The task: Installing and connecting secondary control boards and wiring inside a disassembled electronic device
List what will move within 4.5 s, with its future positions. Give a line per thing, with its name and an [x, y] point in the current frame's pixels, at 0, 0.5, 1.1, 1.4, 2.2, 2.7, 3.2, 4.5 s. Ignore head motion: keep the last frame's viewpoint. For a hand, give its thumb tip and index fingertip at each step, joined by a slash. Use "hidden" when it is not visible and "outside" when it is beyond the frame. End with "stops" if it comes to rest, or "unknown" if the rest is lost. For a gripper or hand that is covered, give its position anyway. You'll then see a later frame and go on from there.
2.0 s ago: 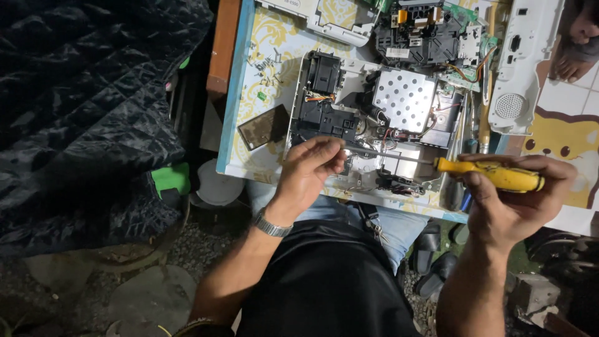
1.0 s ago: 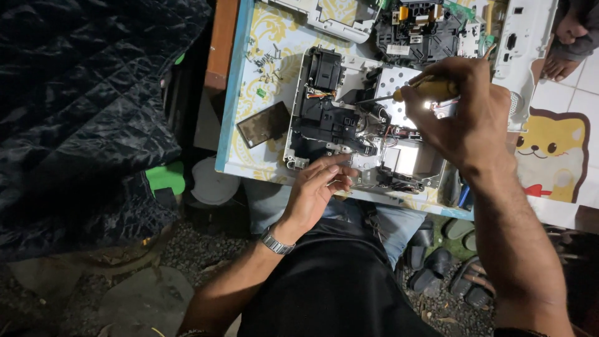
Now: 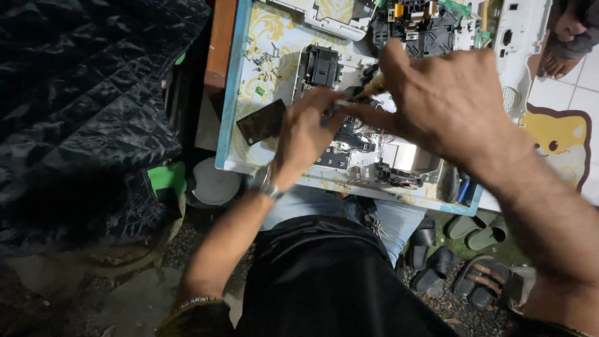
yellow-handled screwdriver: [374, 86] [376, 85] [378, 83] [381, 88] [387, 79] [421, 74] [461, 68] [481, 139]
left hand: [345, 109]/[345, 92] [347, 86]/[377, 92] [332, 142]/[342, 103] [340, 130]/[346, 110] [339, 140]/[342, 106] [347, 137]/[346, 109] [329, 98]/[325, 82] [342, 89]/[332, 92]
right hand: [348, 117]/[411, 84] [357, 82]/[406, 76] [356, 110]/[382, 60] [377, 108]/[421, 87] [380, 75]/[432, 80] [379, 83]/[381, 59] [454, 72]/[490, 54] [482, 156]/[496, 150]

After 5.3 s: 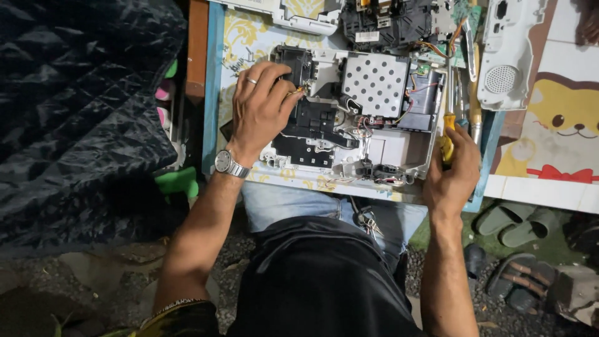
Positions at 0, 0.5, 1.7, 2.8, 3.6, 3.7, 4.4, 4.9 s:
left hand: [304, 90]/[290, 90] [284, 84]/[283, 83] [193, 302]/outside [257, 154]/[251, 125] [244, 150]/[252, 128] [247, 151]/[252, 133] [266, 145]/[266, 124] [265, 148]/[261, 126]
right hand: [438, 143]/[449, 130] [437, 146]/[443, 132] [376, 156]/[383, 147] [425, 170]/[432, 151] [418, 173]/[427, 156] [418, 173]/[427, 156] [423, 174]/[435, 156] [419, 49]/outside

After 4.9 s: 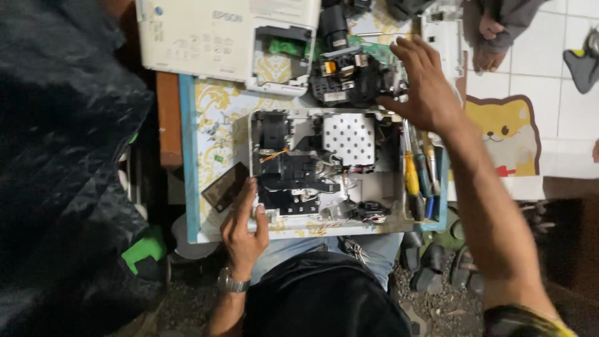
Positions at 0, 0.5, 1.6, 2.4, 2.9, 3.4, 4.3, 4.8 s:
black optical engine with lens: [349, 75] [347, 73] [396, 57] [280, 199] [281, 198] [274, 196] [259, 183] [270, 190]
left hand: [259, 207]/[254, 187] [253, 209]/[249, 189] [256, 210]/[251, 191] [259, 224]/[253, 212] [262, 217]/[254, 210] [257, 213]/[250, 215] [239, 204]/[228, 193] [247, 212]/[240, 199]
right hand: [382, 103]/[392, 51] [358, 114]/[372, 70] [404, 101]/[437, 48] [296, 246]/[310, 190] [322, 173]/[322, 151] [337, 153]/[331, 147] [333, 179]/[332, 170] [331, 227]/[327, 182]

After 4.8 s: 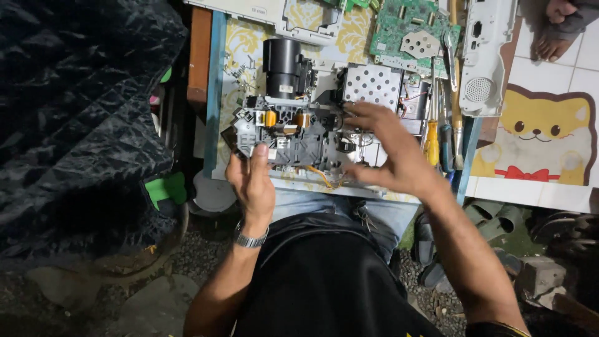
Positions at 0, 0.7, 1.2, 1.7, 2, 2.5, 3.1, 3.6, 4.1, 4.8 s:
black optical engine with lens: [286, 126] [379, 68] [458, 16] [436, 24] [429, 27] [425, 44] stops
white Epson projector top cover: [271, 13] [271, 13] [271, 13] outside [266, 8] outside outside outside [291, 39] [291, 39]
small yellow and green circuit board: [354, 4] [354, 4] [354, 4] [354, 4] [354, 4] outside outside [408, 26] [340, 96] [296, 139]
left hand: [263, 150]/[257, 138] [350, 119]/[335, 65] [322, 61]/[322, 47] [320, 32]/[319, 18] [300, 37]/[312, 35] [296, 38]/[305, 38] [309, 39]/[312, 22] [304, 48]/[312, 33] [304, 92]/[311, 61] [274, 138]/[272, 121]
right hand: [341, 170]/[344, 124] [378, 122]/[430, 51] [455, 65]/[501, 3] [446, 67]/[475, 9] [438, 71]/[470, 4] [360, 21]/outside outside [435, 39]/[437, 26] [376, 116]/[364, 128] [336, 160]/[328, 148]

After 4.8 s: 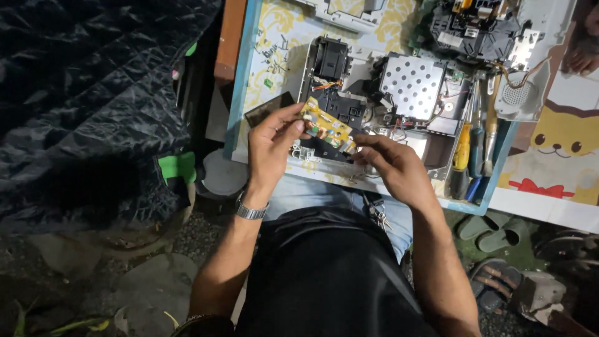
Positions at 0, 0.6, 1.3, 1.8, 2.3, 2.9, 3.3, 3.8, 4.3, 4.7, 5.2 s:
small yellow and green circuit board: [328, 126] [328, 132] [333, 123] [322, 138] [318, 138] [327, 142] [330, 143] [329, 143] [322, 146] [318, 147] [324, 144]
left hand: [302, 123]/[302, 105] [301, 133]/[299, 106] [287, 122]/[306, 97] [308, 147]/[299, 107] [305, 150]/[303, 120] [310, 149]/[315, 123] [314, 149]/[315, 125] [315, 152]/[319, 138] [286, 137]/[295, 116] [289, 128]/[293, 114] [290, 120]/[292, 106]
right hand: [365, 153]/[357, 140] [353, 156]/[357, 136] [369, 138]/[369, 124] [355, 152]/[352, 137] [352, 162]/[348, 142] [369, 148]/[364, 142] [365, 149]/[363, 142] [363, 148]/[361, 141] [351, 162]/[352, 137] [340, 147]/[339, 143] [349, 145]/[347, 144]

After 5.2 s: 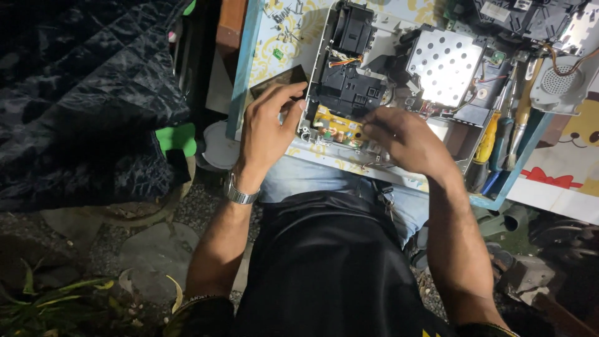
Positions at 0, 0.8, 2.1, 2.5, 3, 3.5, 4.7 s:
left hand: [302, 99]/[306, 83] [302, 108]/[306, 93] [332, 129]/[333, 128] [332, 130]/[334, 129] [330, 129]/[333, 131] [331, 131]/[333, 129] [344, 136]/[346, 116]
right hand: [366, 131]/[363, 129] [354, 119]/[354, 113] [364, 149]/[372, 134] [369, 151]/[370, 136] [366, 148]/[368, 137] [372, 136]/[370, 131] [374, 141]/[375, 129]

